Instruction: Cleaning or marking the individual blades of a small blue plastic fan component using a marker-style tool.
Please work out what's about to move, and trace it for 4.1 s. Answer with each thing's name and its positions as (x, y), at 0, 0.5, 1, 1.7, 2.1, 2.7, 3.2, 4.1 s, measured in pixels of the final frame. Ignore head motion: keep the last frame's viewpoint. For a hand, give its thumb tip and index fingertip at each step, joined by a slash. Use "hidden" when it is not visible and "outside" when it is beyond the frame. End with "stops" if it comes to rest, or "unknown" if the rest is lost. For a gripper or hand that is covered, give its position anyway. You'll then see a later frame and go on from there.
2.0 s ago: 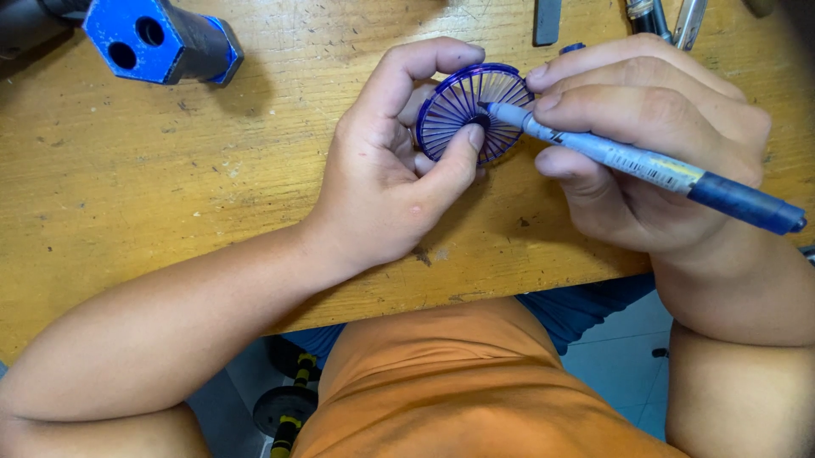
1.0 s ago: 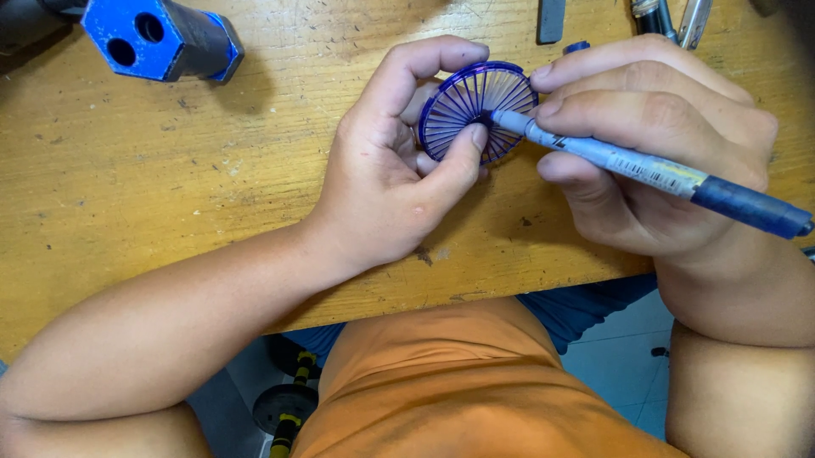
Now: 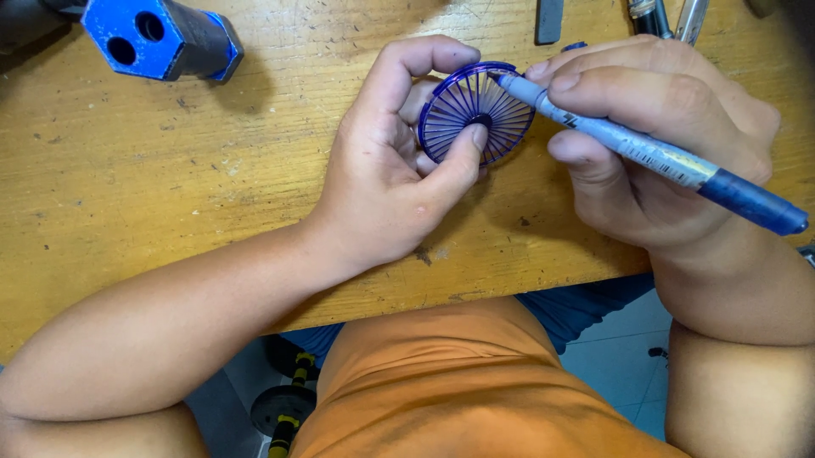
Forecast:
blue and grey marker pen: (648, 153) (652, 151) (655, 158) (651, 165) (648, 170) (664, 153) (649, 153) (654, 161)
right hand: (568, 142)/(561, 96) (569, 143)/(565, 92) (562, 148)/(554, 104) (552, 157)/(546, 117) (546, 162)/(544, 123) (583, 146)/(576, 91) (566, 145)/(559, 95) (557, 149)/(550, 109)

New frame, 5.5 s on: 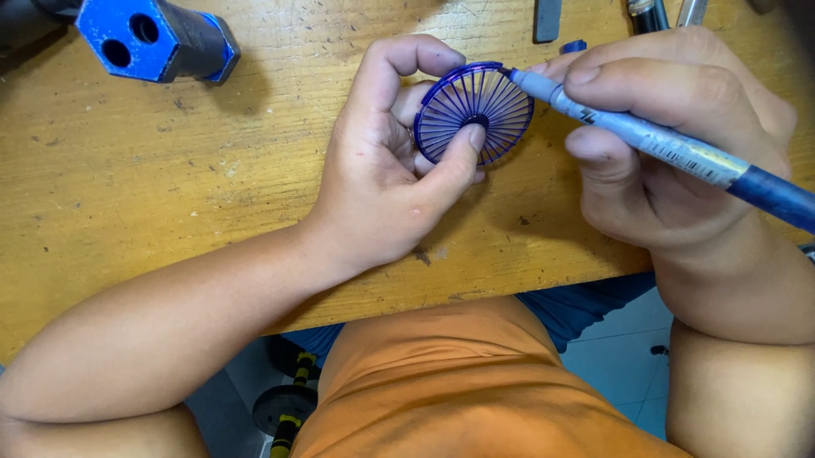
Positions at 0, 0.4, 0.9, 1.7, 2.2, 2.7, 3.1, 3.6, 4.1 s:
round purple-blue fan grille: (474, 114) (473, 115) (474, 116) (474, 116) (475, 115) (474, 115) (476, 122) (480, 136) (483, 129)
blue and grey marker pen: (675, 150) (663, 155) (661, 160) (663, 163) (652, 173) (649, 175) (733, 102) (755, 82) (735, 124)
left hand: (482, 133)/(452, 72) (482, 134)/(452, 74) (482, 134)/(455, 73) (481, 133)/(455, 73) (481, 133)/(455, 73) (479, 134)/(454, 73) (472, 137)/(448, 64) (468, 152)/(463, 72) (479, 152)/(460, 104)
right hand: (591, 140)/(580, 84) (578, 145)/(568, 93) (562, 149)/(554, 108) (565, 148)/(560, 104) (546, 159)/(545, 127) (539, 159)/(538, 123) (729, 130)/(678, 59) (750, 113)/(690, 47) (671, 112)/(669, 64)

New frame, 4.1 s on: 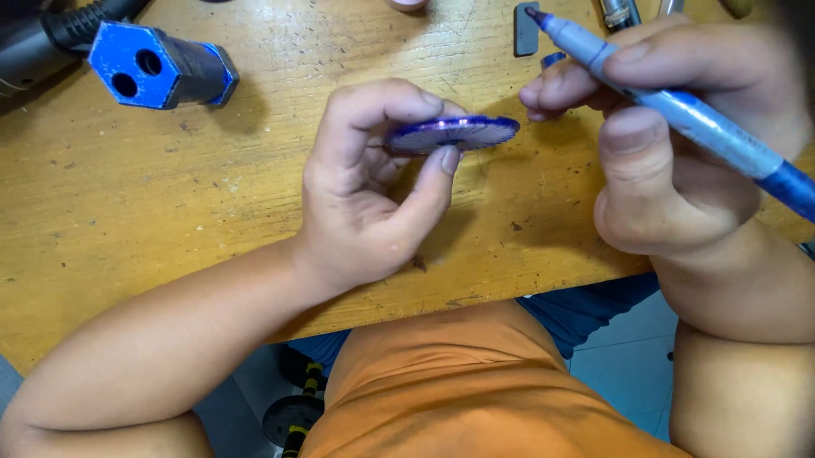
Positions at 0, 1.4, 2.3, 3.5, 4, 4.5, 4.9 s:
round purple-blue fan grille: (452, 134) (462, 182) (462, 171) (464, 175) (467, 173) stops
blue and grey marker pen: (694, 120) (771, 212) (747, 235) (737, 246) (748, 216) (731, 243) (729, 247)
left hand: (451, 155)/(425, 110) (444, 191)/(470, 114) (445, 179)/(469, 101) (450, 184)/(474, 108) (452, 181)/(487, 99) (449, 180)/(471, 98) (450, 179)/(472, 97)
right hand: (628, 110)/(629, 61) (646, 234)/(611, 178) (590, 247)/(588, 178) (594, 262)/(577, 196) (638, 234)/(610, 172) (587, 254)/(585, 189) (606, 256)/(592, 190)

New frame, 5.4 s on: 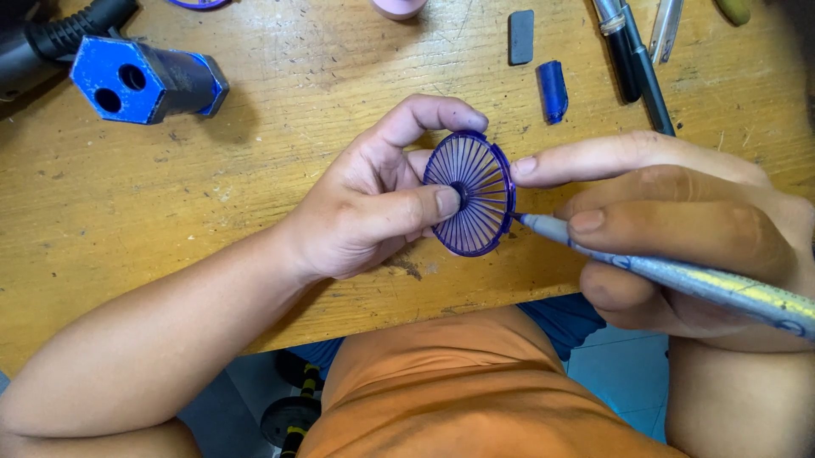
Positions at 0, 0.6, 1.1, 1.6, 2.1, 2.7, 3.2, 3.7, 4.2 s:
blue and grey marker pen: (707, 282) (701, 282) (704, 282) (704, 281) (719, 229) (713, 260) (707, 268) stops
left hand: (452, 203)/(476, 126) (454, 201)/(478, 124) (453, 201)/(482, 123) (457, 202)/(489, 126) (457, 205)/(487, 102) (452, 196)/(476, 120) (453, 197)/(479, 120) stops
right hand: (589, 278)/(584, 226) (591, 285)/(586, 229) (583, 269)/(583, 221) (588, 270)/(587, 224) (627, 250)/(606, 190) (594, 247)/(596, 207) (585, 258)/(587, 213) (582, 271)/(585, 219) (584, 267)/(579, 215)

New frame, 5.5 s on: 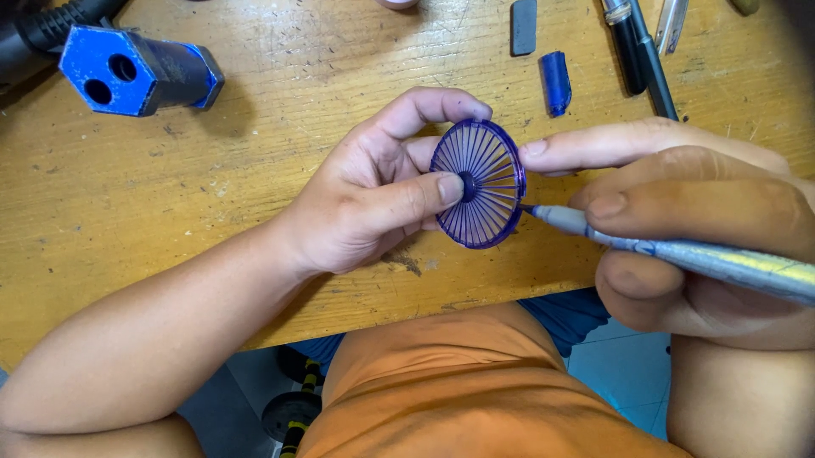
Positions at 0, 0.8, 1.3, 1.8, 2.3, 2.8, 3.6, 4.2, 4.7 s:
round purple-blue fan grille: (478, 183) (476, 184) (475, 183) (475, 183) (475, 186) (497, 215) (513, 209) (456, 181) (454, 174)
blue and grey marker pen: (716, 261) (709, 267) (709, 262) (710, 255) (715, 266) (703, 247) (698, 220) (705, 210) (736, 259)
left hand: (454, 188)/(480, 115) (454, 188)/(480, 114) (453, 186)/(479, 112) (453, 188)/(479, 113) (454, 189)/(480, 117) (481, 214)/(502, 161) (498, 206)/(508, 173) (440, 182)/(456, 128) (434, 174)/(456, 104)
right hand: (600, 251)/(606, 210) (593, 258)/(591, 213) (599, 257)/(596, 209) (596, 246)/(599, 199) (592, 253)/(595, 207) (603, 243)/(598, 207) (619, 212)/(609, 195) (589, 216)/(557, 174) (574, 250)/(567, 194)

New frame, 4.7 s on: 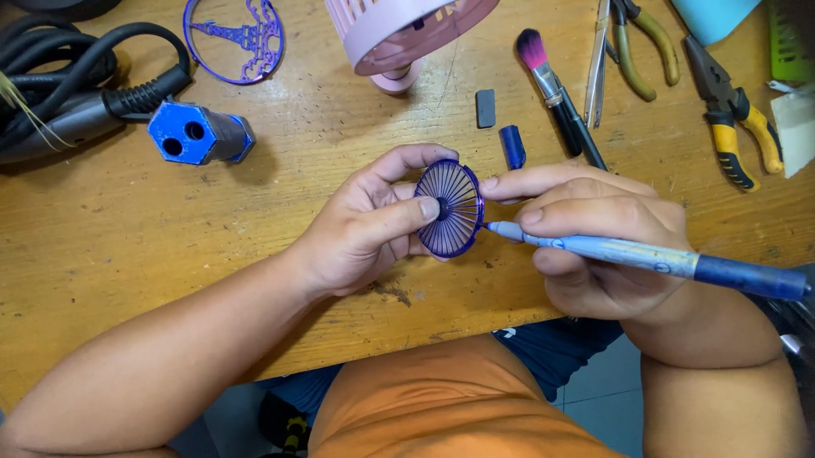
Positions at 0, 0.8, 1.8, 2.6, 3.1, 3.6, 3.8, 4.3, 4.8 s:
blue and grey marker pen: (643, 257) (644, 269) (643, 270) (649, 238) (644, 245) (646, 240) (647, 244) (641, 257) (637, 260)
right hand: (539, 257)/(532, 218) (534, 259)/(528, 219) (535, 257)/(531, 218) (558, 238)/(545, 202) (546, 246)/(538, 211) (556, 245)/(540, 211) (556, 247)/(545, 211) (540, 252)/(535, 216) (541, 255)/(533, 218)

